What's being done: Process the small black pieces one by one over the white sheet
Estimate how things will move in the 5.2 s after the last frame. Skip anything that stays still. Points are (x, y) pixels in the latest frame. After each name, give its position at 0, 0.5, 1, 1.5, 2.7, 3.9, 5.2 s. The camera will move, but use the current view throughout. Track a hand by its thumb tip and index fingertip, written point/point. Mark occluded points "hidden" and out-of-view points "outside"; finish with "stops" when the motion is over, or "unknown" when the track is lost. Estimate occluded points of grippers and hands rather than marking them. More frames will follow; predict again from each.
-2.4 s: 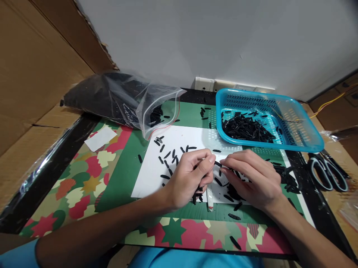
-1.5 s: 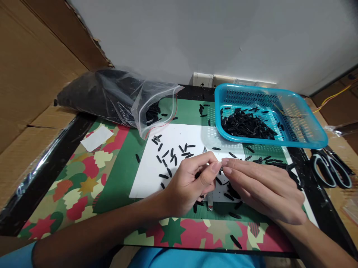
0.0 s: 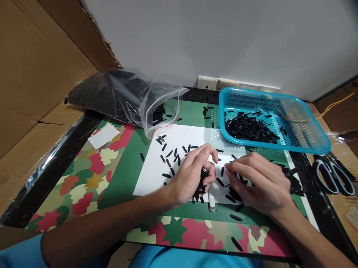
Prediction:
bunch of small black pieces: (204, 176) (206, 187) (206, 182) (205, 177) (204, 177) (208, 185) (205, 180)
small black piece: hidden (210, 179) (221, 163) (220, 160) (221, 161) hidden hidden
left hand: (213, 144)/(216, 162) (217, 152)/(223, 164) (225, 156)/(215, 176) (220, 151)/(210, 173) (221, 154)/(212, 171) (223, 154)/(226, 162) (223, 153)/(213, 173)
right hand: (230, 171)/(225, 172) (216, 178)/(214, 183) (222, 167)/(225, 168) (225, 166)/(223, 164) (228, 166)/(224, 163) (217, 177)/(215, 181) (228, 164)/(228, 167)

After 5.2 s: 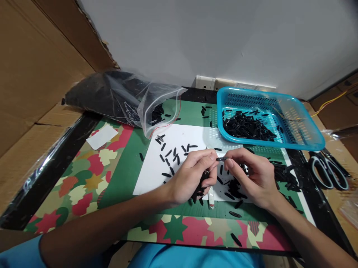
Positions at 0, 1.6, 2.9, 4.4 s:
small black piece: hidden hidden (209, 173) (222, 157)
left hand: (221, 151)/(212, 171) (220, 153)/(208, 173) (216, 147)/(220, 163) (220, 152)/(211, 169)
right hand: (226, 162)/(226, 165) (226, 166)/(222, 170) (218, 174)/(212, 175) (231, 159)/(229, 160)

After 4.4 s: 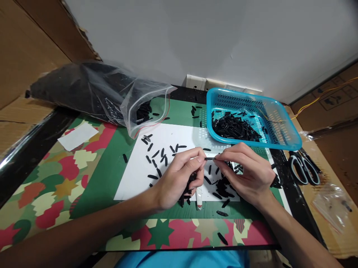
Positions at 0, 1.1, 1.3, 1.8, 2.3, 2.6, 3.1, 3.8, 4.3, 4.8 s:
small black piece: (210, 159) (212, 164) (212, 167) (212, 169) (213, 165) (212, 166) (213, 166) (214, 163) stops
left hand: (208, 154)/(199, 171) (215, 166)/(203, 179) (215, 169)/(203, 182) (215, 167)/(202, 181) (213, 163)/(201, 178) (213, 164)/(202, 180) (214, 167)/(203, 182) (214, 162)/(201, 177) (212, 163)/(203, 174) (211, 160)/(204, 173)
right hand: (218, 160)/(217, 162) (218, 166)/(213, 169) (216, 167)/(214, 171) (214, 169)/(216, 173) (217, 166)/(219, 169) (217, 168)/(217, 169) (216, 167)/(216, 170) (219, 163)/(220, 166) (217, 163)/(215, 164) (217, 162)/(215, 162)

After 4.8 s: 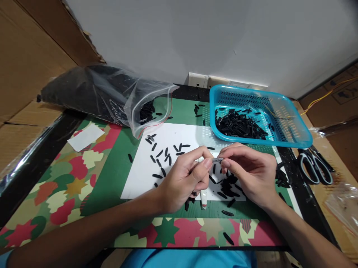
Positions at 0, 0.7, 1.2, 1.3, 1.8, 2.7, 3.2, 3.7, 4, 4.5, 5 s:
bunch of small black pieces: hidden hidden (192, 178) (188, 178) (191, 177) (170, 154) (188, 178) (194, 177) (197, 177) (194, 178) (194, 178)
small black piece: hidden hidden hidden hidden hidden hidden hidden hidden (203, 171) (211, 159) (212, 159)
left hand: (215, 159)/(208, 172) (215, 160)/(207, 172) (207, 149)/(203, 165) (203, 144)/(202, 161) (199, 140)/(204, 151) (168, 121)/(174, 127) (193, 137)/(202, 149) (211, 161)/(216, 163) (204, 147)/(213, 161) (212, 150)/(205, 168) (213, 151)/(206, 166)
right hand: (222, 161)/(220, 160) (227, 160)/(226, 162) (220, 168)/(215, 169) (214, 175)/(209, 174) (212, 172)/(205, 171) (195, 175)/(190, 175) (219, 166)/(215, 166) (202, 186)/(208, 194) (209, 175)/(205, 175) (216, 160)/(215, 162) (217, 159)/(216, 158)

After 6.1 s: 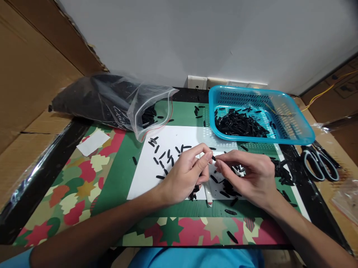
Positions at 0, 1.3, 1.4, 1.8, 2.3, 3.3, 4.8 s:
bunch of small black pieces: (197, 185) hidden hidden hidden hidden (191, 180) (195, 184)
left hand: (215, 155)/(211, 165) (217, 159)/(210, 169) (215, 157)/(210, 168) (214, 155)/(209, 168) (218, 157)/(211, 169) (208, 146)/(213, 160) (216, 155)/(215, 170)
right hand: (221, 163)/(215, 164) (226, 157)/(224, 162) (228, 155)/(225, 158) (228, 156)/(224, 159) (259, 138)/(254, 142) (242, 149)/(239, 147) (223, 155)/(225, 163)

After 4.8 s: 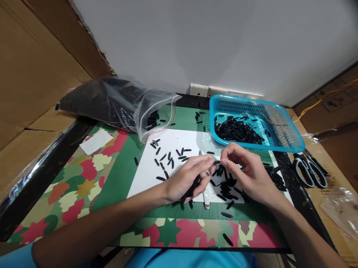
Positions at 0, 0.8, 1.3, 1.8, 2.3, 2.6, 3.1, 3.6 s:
left hand: (215, 158)/(213, 172) (213, 157)/(208, 178) (213, 156)/(205, 181) (209, 154)/(207, 178) (211, 153)/(212, 175) (211, 152)/(212, 176) (214, 159)/(212, 175) (214, 159)/(210, 173)
right hand: (221, 159)/(223, 166) (220, 161)/(220, 167) (219, 162)/(220, 169) (246, 139)/(251, 133) (203, 186)/(197, 184) (205, 186)/(199, 188) (220, 161)/(217, 158) (220, 162)/(220, 161)

